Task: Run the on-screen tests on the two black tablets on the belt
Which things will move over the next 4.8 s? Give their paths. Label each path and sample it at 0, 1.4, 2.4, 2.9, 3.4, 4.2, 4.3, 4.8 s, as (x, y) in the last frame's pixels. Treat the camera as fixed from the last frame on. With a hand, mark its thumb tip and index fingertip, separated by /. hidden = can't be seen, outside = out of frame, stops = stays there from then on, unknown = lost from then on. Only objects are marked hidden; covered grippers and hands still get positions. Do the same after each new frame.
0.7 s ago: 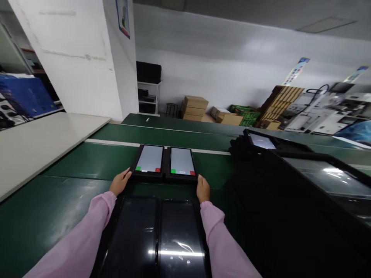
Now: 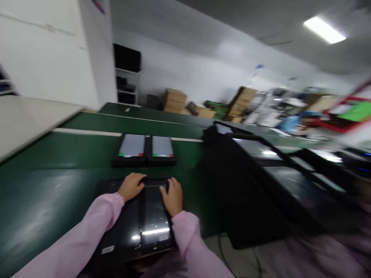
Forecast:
black tray with two black tablets: (139, 216) (142, 205) (145, 223) (145, 224) (145, 220) (148, 223) (147, 223) (146, 219)
left hand: (154, 183)/(158, 177) (155, 212)/(158, 197) (123, 243)/(111, 213) (111, 231)/(104, 211) (110, 257)/(105, 224) (117, 239)/(108, 220) (115, 238)/(108, 220) (113, 233)/(108, 217)
right hand: (174, 185)/(179, 178) (186, 199)/(189, 189) (179, 231)/(177, 220) (195, 223)/(198, 211) (197, 237)/(200, 211) (194, 226)/(200, 209) stops

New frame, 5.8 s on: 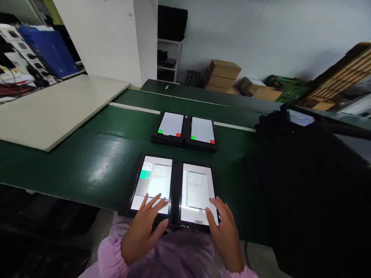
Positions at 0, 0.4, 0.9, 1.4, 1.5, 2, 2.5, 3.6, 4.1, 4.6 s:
left hand: (176, 218)/(181, 199) (177, 216)/(180, 199) (172, 206)/(176, 192) (170, 204)/(172, 190) (167, 203)/(170, 189) (157, 191)/(152, 176) (167, 186)/(159, 167) (211, 189)/(220, 183) (194, 190)/(204, 182) (190, 193)/(199, 185)
right hand: (218, 208)/(220, 198) (220, 208)/(221, 199) (216, 211)/(219, 199) (219, 210)/(223, 199) (222, 210)/(226, 200) (230, 205)/(234, 197) (234, 199)/(234, 193) (226, 188)/(225, 178) (226, 194)/(225, 185) (221, 190)/(221, 181)

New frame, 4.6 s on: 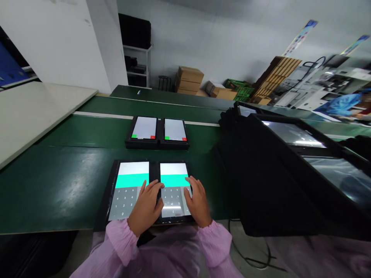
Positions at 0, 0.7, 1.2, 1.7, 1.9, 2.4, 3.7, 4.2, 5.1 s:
left hand: (170, 196)/(178, 186) (169, 197)/(176, 186) (173, 198)/(181, 190) (120, 188)/(115, 179) (124, 189)/(121, 180) (150, 191)/(157, 181) (127, 202)/(131, 191) (126, 203)/(129, 192) (127, 204)/(132, 194)
right hand: (198, 186)/(198, 178) (197, 191)/(196, 182) (197, 189)/(196, 180) (197, 187)/(197, 179) (196, 188)/(196, 180) (167, 193)/(166, 183) (156, 193)/(153, 184) (153, 201)/(150, 190) (158, 192)/(158, 183)

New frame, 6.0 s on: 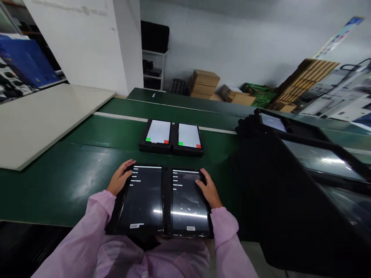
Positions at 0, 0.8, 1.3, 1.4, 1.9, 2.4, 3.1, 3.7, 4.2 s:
black tray with two black tablets: (166, 199) (167, 202) (169, 202) (170, 203) (170, 206) (169, 207) (168, 199) (167, 202) (168, 202)
left hand: (146, 169)/(146, 159) (144, 171)/(146, 161) (146, 172)/(147, 162) (146, 173)/(147, 163) (150, 175)/(148, 163) (148, 172)/(148, 163) (146, 167)/(146, 160) (149, 177)/(148, 161) (150, 178)/(149, 162)
right hand: (209, 178)/(212, 169) (216, 180)/(214, 173) (218, 181)/(216, 174) (217, 182)/(216, 175) (215, 180)/(216, 175) (214, 180)/(216, 175) (213, 176)/(214, 172) (207, 182)/(214, 173) (208, 181)/(214, 172)

